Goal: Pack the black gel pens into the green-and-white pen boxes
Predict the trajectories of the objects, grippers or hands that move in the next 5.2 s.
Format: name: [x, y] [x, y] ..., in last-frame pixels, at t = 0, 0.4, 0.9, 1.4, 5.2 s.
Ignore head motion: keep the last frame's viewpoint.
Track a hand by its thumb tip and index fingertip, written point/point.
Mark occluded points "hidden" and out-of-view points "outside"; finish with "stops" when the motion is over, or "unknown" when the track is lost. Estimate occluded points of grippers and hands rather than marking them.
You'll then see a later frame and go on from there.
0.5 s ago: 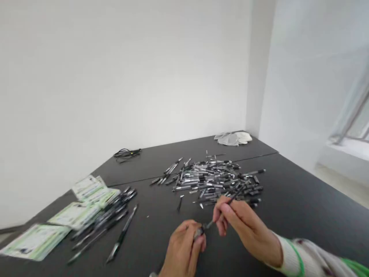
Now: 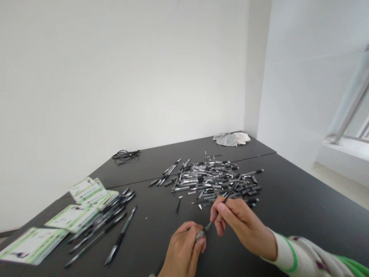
black gel pen: [200, 234] [195, 227] [163, 209] [169, 210] hidden
thin pen refill: [223, 205] [201, 216] hidden hidden hidden
left hand: [200, 237]/[204, 250] [197, 232]/[203, 242] [166, 214]/[169, 219] [172, 213]/[174, 220] unknown
right hand: [218, 205]/[210, 224] [207, 215]/[199, 206] [180, 198]/[175, 197] [180, 198]/[180, 195] unknown

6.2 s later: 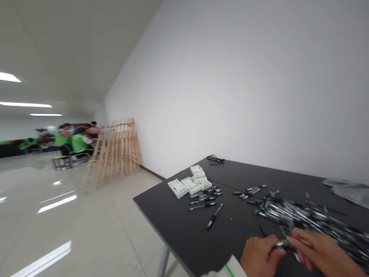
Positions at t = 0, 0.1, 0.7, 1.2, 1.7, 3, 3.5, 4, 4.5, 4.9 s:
black gel pen: [281, 245] [281, 241] [279, 239] [279, 239] [280, 241] [252, 210] [242, 202] [249, 206] [246, 204] [231, 197]
black gel pen: hidden hidden hidden hidden hidden [247, 213] [238, 205] [245, 208] [241, 207] [227, 199]
left hand: [285, 254]/[283, 257] [282, 248]/[282, 255] [283, 243]/[285, 251] [282, 243]/[283, 248] [276, 243]/[279, 248] [254, 214]/[256, 217] [246, 207]/[247, 214] [254, 212]/[253, 220] [250, 211]/[250, 215] [234, 201]/[234, 207]
right hand: [288, 238]/[298, 257] [286, 235]/[292, 250] [283, 229]/[298, 249] [285, 230]/[299, 247] [289, 233]/[301, 253] [262, 211]/[262, 208] [290, 220]/[286, 219] [270, 241]/[263, 238] [286, 247]/[279, 244] [283, 241]/[280, 242]

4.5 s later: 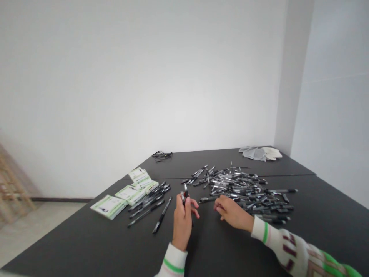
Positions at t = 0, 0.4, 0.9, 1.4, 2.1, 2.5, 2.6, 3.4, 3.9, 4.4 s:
black gel pen: [186, 194] [173, 192] [170, 192] [171, 193] [180, 197] [186, 200] [186, 199] [187, 198] [173, 186] [156, 193]
black gel pen: [182, 199] [169, 197] [166, 198] [167, 198] hidden hidden hidden hidden [150, 205] [139, 213]
black pen cap: hidden hidden [192, 194] [182, 191] [182, 191] [182, 191] [182, 191] [182, 191] [182, 191] hidden
clear and black pen cap: hidden hidden hidden [184, 181] [190, 184] [192, 191] [191, 191] [191, 192] [181, 181] hidden
left hand: [190, 198]/[191, 202] [176, 196]/[177, 201] [172, 197]/[173, 202] [172, 198]/[174, 203] [180, 200]/[182, 204] [186, 202]/[188, 207] [186, 202]/[188, 206] [186, 203]/[188, 210] [154, 201]/[158, 200] [130, 206]/[143, 199]
right hand: [220, 211]/[215, 212] [217, 208]/[216, 210] [190, 190]/[192, 191] [183, 184]/[184, 180] [189, 186]/[190, 187] [191, 189]/[193, 190] [192, 189]/[194, 191] [187, 197]/[190, 198] [179, 179]/[180, 181] [158, 195]/[159, 192]

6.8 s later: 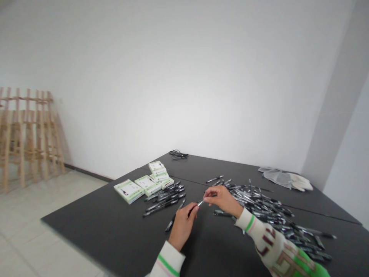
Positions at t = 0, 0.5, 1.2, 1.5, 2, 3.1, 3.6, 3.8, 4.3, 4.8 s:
black gel pen: [195, 207] [198, 210] [200, 211] [199, 209] [200, 210] [177, 202] hidden hidden hidden hidden
black pen cap: [206, 198] [204, 205] [204, 207] [202, 206] [203, 205] [183, 198] hidden hidden hidden hidden
left hand: [200, 207]/[200, 215] [203, 209]/[203, 217] [203, 210]/[204, 219] [203, 208]/[204, 218] [202, 208]/[205, 217] [183, 203]/[182, 198] [170, 204]/[170, 195] [173, 200]/[173, 191] [169, 201]/[167, 190] [183, 217]/[182, 201]
right hand: [204, 201]/[205, 201] [204, 202]/[206, 204] [207, 206]/[206, 204] [204, 204]/[203, 204] [206, 203]/[202, 200] [225, 206]/[219, 201] [255, 237]/[247, 235] [261, 235]/[253, 233] [263, 235]/[259, 216] [267, 227]/[264, 224]

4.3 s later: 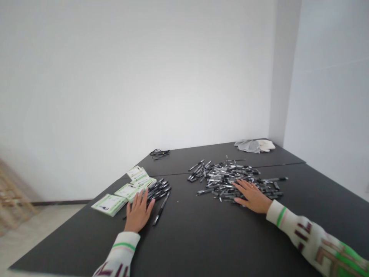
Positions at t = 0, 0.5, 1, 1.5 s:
clear pen barrel with black grip: hidden [242, 189] [241, 174] [219, 213]
left hand: [151, 201]/[148, 191] [165, 209]/[162, 196] [183, 211]/[181, 197] [217, 219]/[218, 218]
right hand: [236, 198]/[232, 185] [239, 191]/[237, 190] [238, 177]/[238, 177] [223, 206]/[225, 209]

